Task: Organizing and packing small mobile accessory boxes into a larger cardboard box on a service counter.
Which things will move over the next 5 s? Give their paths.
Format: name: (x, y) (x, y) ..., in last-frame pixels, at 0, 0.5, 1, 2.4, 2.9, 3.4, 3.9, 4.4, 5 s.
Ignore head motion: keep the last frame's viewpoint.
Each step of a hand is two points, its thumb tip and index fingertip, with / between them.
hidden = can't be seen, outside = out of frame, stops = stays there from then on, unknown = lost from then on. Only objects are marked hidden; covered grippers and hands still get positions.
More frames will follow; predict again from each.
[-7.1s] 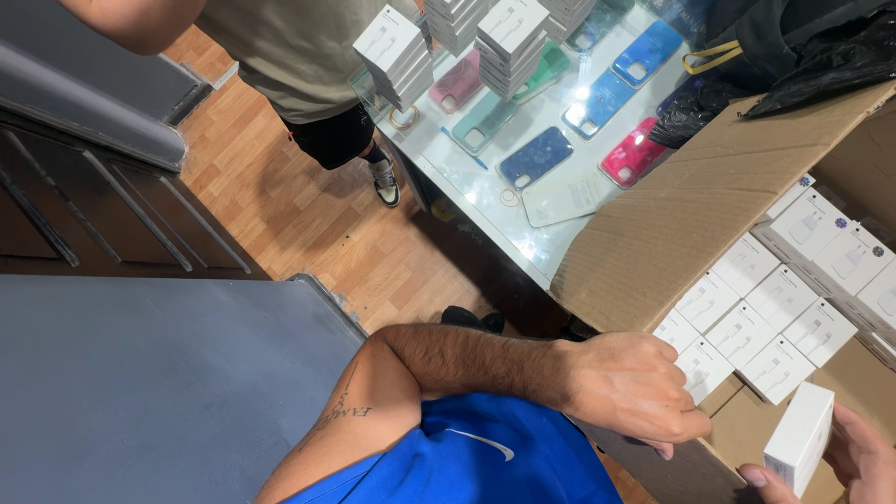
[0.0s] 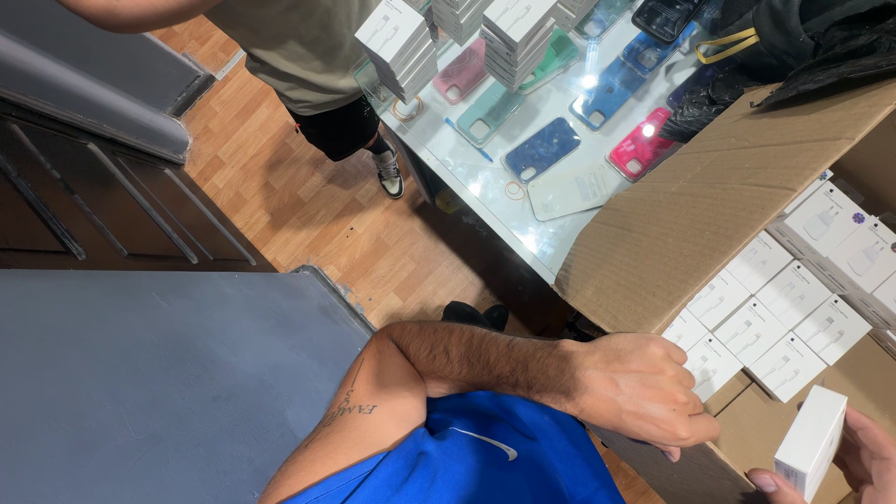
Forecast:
small white cable box: hidden hidden (812, 440) hidden hidden (811, 444) (803, 450) (803, 451) (791, 450)
left hand: (674, 455)/(680, 416) (674, 455)/(679, 415) (676, 453)/(681, 413) (675, 456)/(682, 417) (676, 455)/(681, 417) (676, 455)/(680, 418) (708, 457)/(667, 420) (713, 476)/(667, 422) (697, 476)/(655, 420)

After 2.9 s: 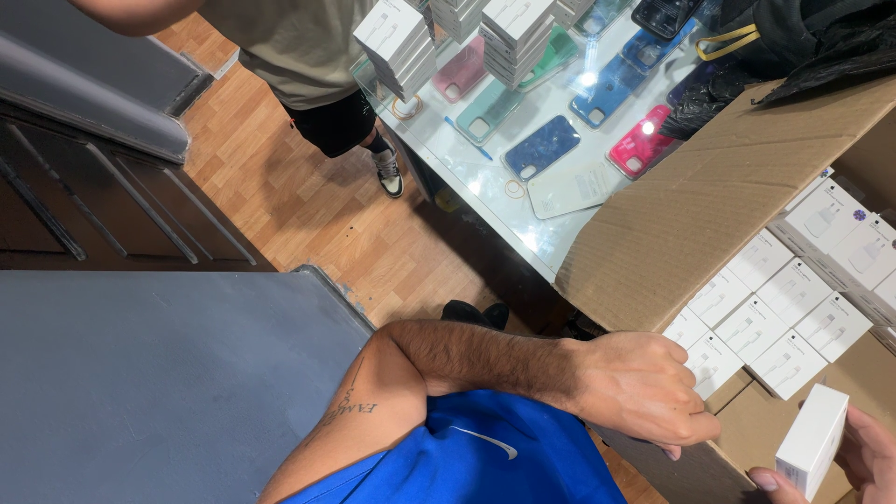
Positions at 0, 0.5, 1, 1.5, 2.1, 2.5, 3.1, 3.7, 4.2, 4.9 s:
small white cable box: hidden (810, 443) (802, 448) (802, 450) (790, 448) stops
left hand: (675, 454)/(680, 415) (675, 454)/(679, 417) (707, 456)/(666, 419) (712, 475)/(666, 421) (696, 475)/(653, 419) (699, 482)/(653, 420) stops

